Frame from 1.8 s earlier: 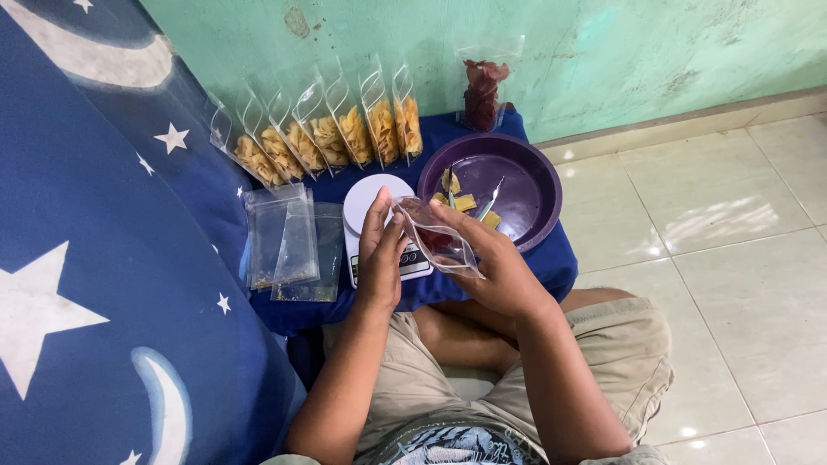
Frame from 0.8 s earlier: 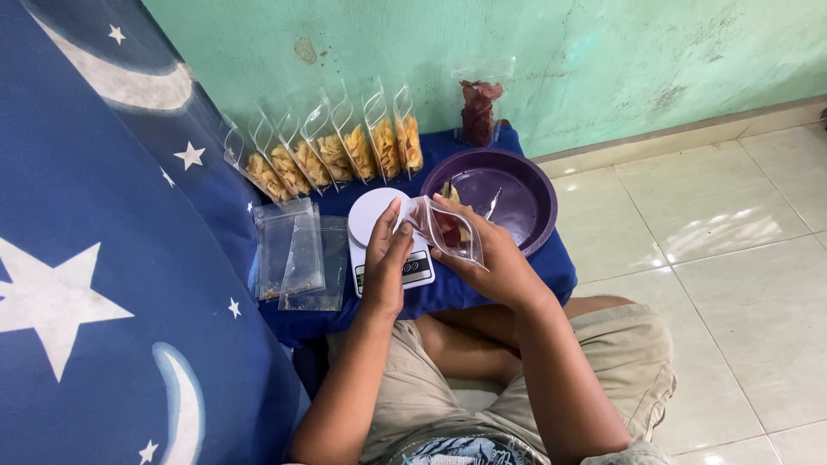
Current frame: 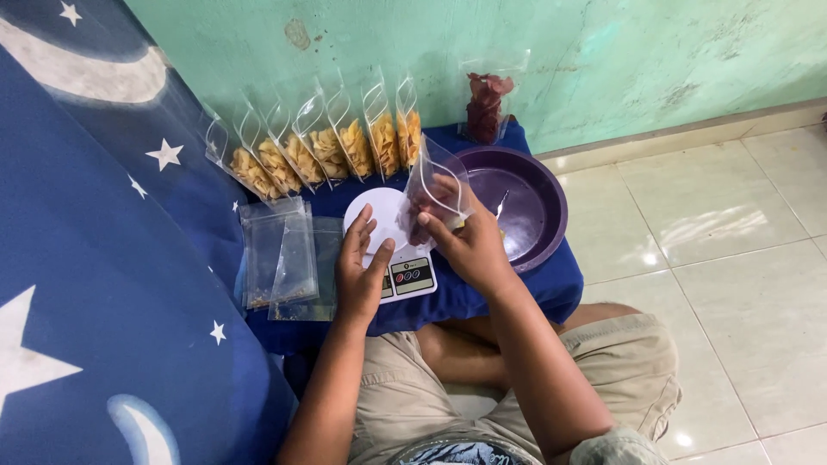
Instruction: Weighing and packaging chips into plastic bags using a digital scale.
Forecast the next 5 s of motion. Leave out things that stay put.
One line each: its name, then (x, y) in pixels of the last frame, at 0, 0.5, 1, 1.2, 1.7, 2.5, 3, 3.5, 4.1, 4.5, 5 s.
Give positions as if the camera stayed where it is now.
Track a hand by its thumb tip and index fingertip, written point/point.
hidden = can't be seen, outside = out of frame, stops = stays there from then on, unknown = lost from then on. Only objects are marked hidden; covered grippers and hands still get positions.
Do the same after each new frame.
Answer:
clear zip bag of dark red chips: (434, 194) (459, 123) (428, 110) (426, 116) stops
clear zip bag of dark red chips: (488, 99) (488, 99) (488, 99) (488, 99) (478, 90) (448, 223) (441, 237) (434, 267) (444, 266) stops
left hand: (392, 243)/(368, 207) (434, 177)/(416, 151) (430, 140)/(426, 123) (429, 144)/(418, 127) (443, 159)/(427, 129) (465, 269)/(405, 222) (462, 282)/(417, 239) (444, 290)/(436, 255) (457, 306)/(447, 251) (459, 302)/(441, 249) (459, 297)/(443, 249)
right hand: (414, 222)/(428, 182) (440, 130)/(466, 103) (420, 124)/(443, 95) (473, 111)/(474, 81) (496, 82)/(504, 81) (488, 227)/(500, 223) (484, 259)/(497, 262) (473, 283)/(480, 290) (477, 279)/(492, 282) (480, 275)/(499, 279) (489, 271)/(503, 274)

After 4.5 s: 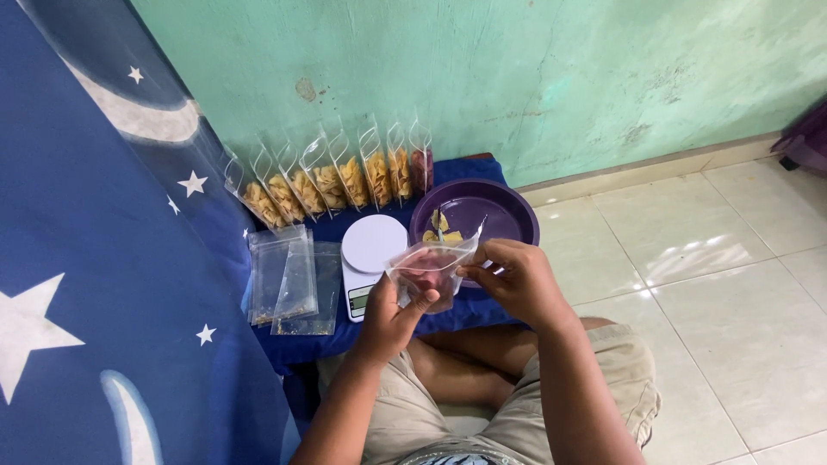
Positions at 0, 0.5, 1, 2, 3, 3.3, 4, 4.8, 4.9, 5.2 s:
clear zip bag of dark red chips: (429, 274) (429, 270) (433, 268) (436, 261) (472, 248) (487, 242) (526, 216) (531, 207) (520, 209) (468, 232)
left hand: (442, 296)/(427, 253) (442, 291)/(428, 253) (448, 289)/(433, 252) (444, 277)/(433, 242) (433, 250)/(434, 241) (451, 241)/(452, 233) (493, 211)/(497, 208) (506, 213)/(510, 197) (490, 216)/(494, 199) (432, 228)/(436, 219)
right hand: (459, 271)/(476, 274) (467, 268)/(479, 270) (469, 268)/(478, 265) (470, 251)/(476, 255) (506, 239)/(504, 242) (520, 230)/(516, 235) (548, 208)/(547, 207) (560, 202)/(560, 173) (553, 206)/(553, 176) (472, 246)/(488, 191)

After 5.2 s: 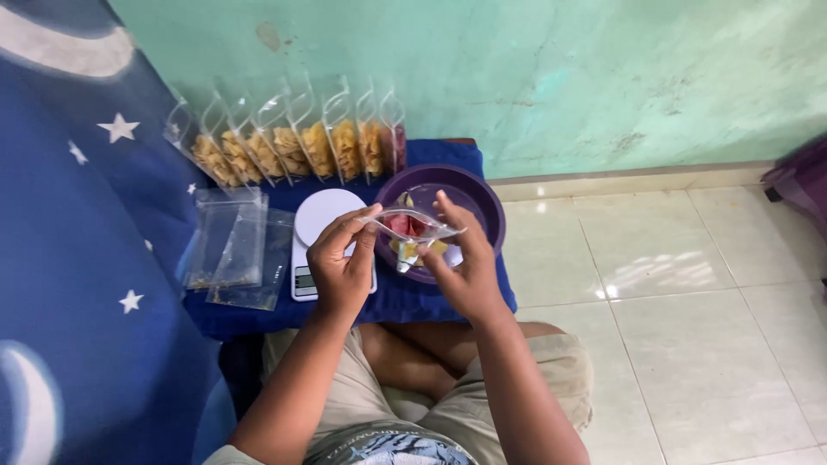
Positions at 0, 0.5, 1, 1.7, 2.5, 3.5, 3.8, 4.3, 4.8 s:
clear zip bag of dark red chips: (413, 230) (353, 214) (315, 201) (322, 198) stops
left hand: (373, 221)/(379, 212) (315, 235)/(303, 200) (302, 227)/(290, 210) (288, 236)/(272, 208) (299, 253)/(283, 211) (305, 260)/(294, 216) stops
right hand: (416, 246)/(440, 189) (332, 250)/(357, 218) (310, 228)/(336, 180) (343, 243)/(375, 199) (342, 265)/(358, 218) stops

